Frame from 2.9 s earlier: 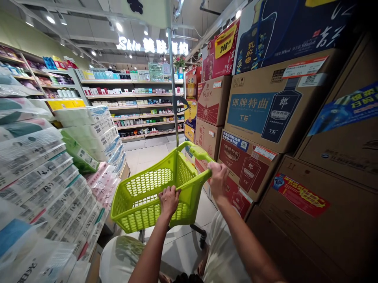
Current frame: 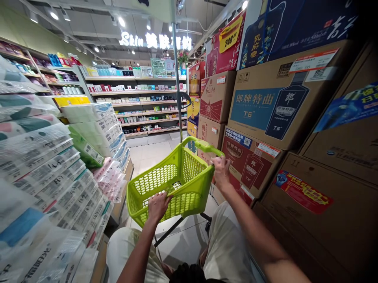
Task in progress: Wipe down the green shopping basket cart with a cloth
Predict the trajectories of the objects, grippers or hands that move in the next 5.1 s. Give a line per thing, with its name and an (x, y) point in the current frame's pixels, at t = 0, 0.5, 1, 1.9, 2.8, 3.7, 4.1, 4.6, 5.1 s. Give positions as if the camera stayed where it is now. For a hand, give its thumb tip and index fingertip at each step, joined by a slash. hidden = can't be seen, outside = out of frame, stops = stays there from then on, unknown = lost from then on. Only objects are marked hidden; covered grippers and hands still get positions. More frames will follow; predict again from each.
small pinkish cloth: (215, 163) (196, 179) (201, 179) (207, 177) (191, 189) (200, 176) (201, 179) (204, 178) hidden
left hand: (171, 195)/(167, 199) (177, 196)/(173, 199) (175, 195)/(172, 197) (165, 196)/(168, 205) (166, 196)/(170, 205) (158, 200)/(164, 209) (158, 201)/(163, 211) (159, 202)/(163, 214) (155, 203)/(162, 210)
right hand: (211, 169)/(206, 165) (204, 181)/(196, 175) (205, 185)/(197, 178) (205, 185)/(198, 179) (195, 194)/(189, 187) (199, 186)/(191, 180) (205, 173)/(205, 171) (202, 181)/(201, 173) unknown

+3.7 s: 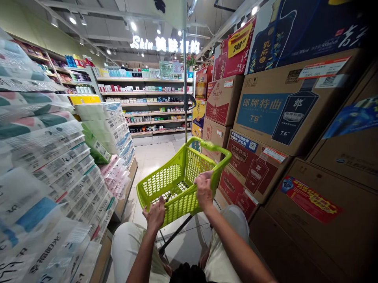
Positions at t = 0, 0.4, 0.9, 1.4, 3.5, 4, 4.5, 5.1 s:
small pinkish cloth: (204, 177) (205, 180) (208, 179) hidden (177, 206) (169, 215) (191, 194) (208, 180)
right hand: (204, 187)/(196, 180) (210, 174)/(209, 173) (207, 182)/(206, 174) unknown

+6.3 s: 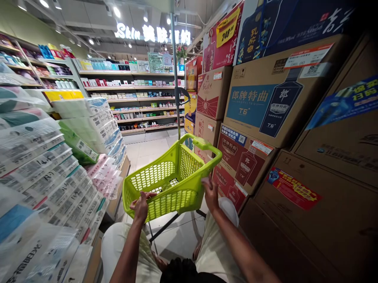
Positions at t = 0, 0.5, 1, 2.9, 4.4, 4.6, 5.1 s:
small pinkish cloth: (206, 182) (205, 178) (204, 174) (187, 190) (190, 197) (192, 178) (192, 189)
left hand: (144, 190)/(157, 196) (144, 188)/(156, 194) (141, 183)/(151, 192) (156, 185)/(164, 188) (159, 197)/(160, 204) stops

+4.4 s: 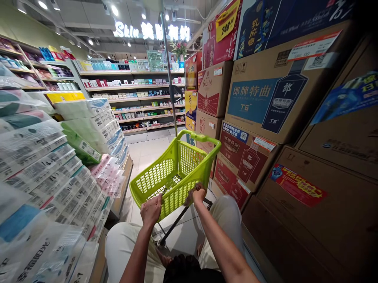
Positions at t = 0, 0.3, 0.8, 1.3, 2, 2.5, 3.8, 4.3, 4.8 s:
green shopping basket cart: (174, 175) (174, 173) (174, 175) (173, 176) (168, 178) (166, 180) (165, 179) (164, 175) (163, 176)
small pinkish cloth: (193, 194) (194, 176) (194, 186) (192, 184) (189, 181) (184, 197) (184, 188) (185, 183) (185, 197)
left hand: (161, 195)/(162, 201) (164, 196)/(166, 202) (163, 196)/(163, 202) (167, 197)/(166, 203) (169, 198)/(170, 206) (164, 199)/(164, 212) (161, 198)/(166, 208) (166, 198)/(170, 207) (163, 198)/(168, 198)

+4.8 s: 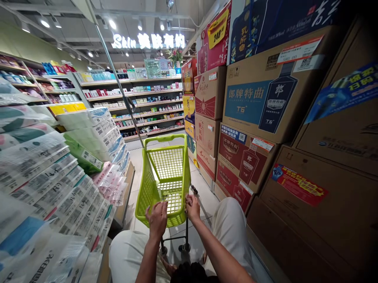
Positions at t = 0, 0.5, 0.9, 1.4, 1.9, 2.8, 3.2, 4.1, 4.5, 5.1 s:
green shopping basket cart: (165, 182) (163, 183) (163, 181) (164, 180) (163, 182) (163, 182) (164, 179) (164, 180) (160, 179) (158, 178)
small pinkish cloth: (187, 202) (187, 203) (183, 201) (189, 199) (189, 204) (192, 204) (193, 198) (194, 204) (196, 193) (193, 199)
left hand: (165, 204)/(170, 203) (162, 207)/(167, 209) (163, 208)/(168, 212) (165, 208)/(169, 211) (166, 210)/(168, 214) (170, 206)/(172, 210) (165, 212)/(165, 216) (172, 210)/(171, 214) (175, 208)/(175, 213) (182, 205)/(183, 210)
right hand: (188, 201)/(187, 197) (188, 200)/(186, 197) (187, 204)/(180, 196) (190, 203)/(186, 194) (190, 204)/(186, 196) (194, 204)/(190, 195) (195, 202)/(191, 194) (197, 204)/(195, 198) (199, 198)/(197, 194) (197, 199)/(194, 193)

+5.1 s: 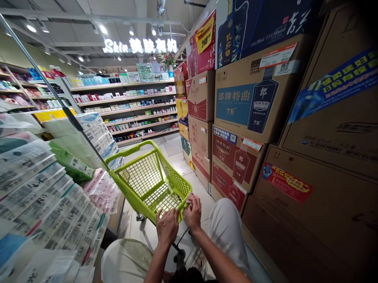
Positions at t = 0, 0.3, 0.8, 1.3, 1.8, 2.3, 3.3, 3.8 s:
green shopping basket cart: (151, 184) (150, 186) (152, 184) (151, 189) (148, 191) (148, 191) (147, 189) (146, 187)
small pinkish cloth: (188, 204) (188, 198) (189, 198) (196, 198) (197, 192) (198, 193) (198, 196) (196, 201)
left hand: (177, 211)/(178, 216) (177, 212)/(178, 215) (168, 209)/(167, 221) (178, 209)/(178, 217) (173, 209)/(169, 218) (177, 207)/(173, 217) (179, 204)/(176, 213) (180, 200)/(178, 208)
right hand: (192, 203)/(188, 197) (192, 202)/(190, 196) (192, 201)/(192, 196) (196, 198)/(195, 194) (198, 192)/(198, 189) (199, 192)/(198, 188) (199, 196)/(197, 190) (197, 199)/(198, 192)

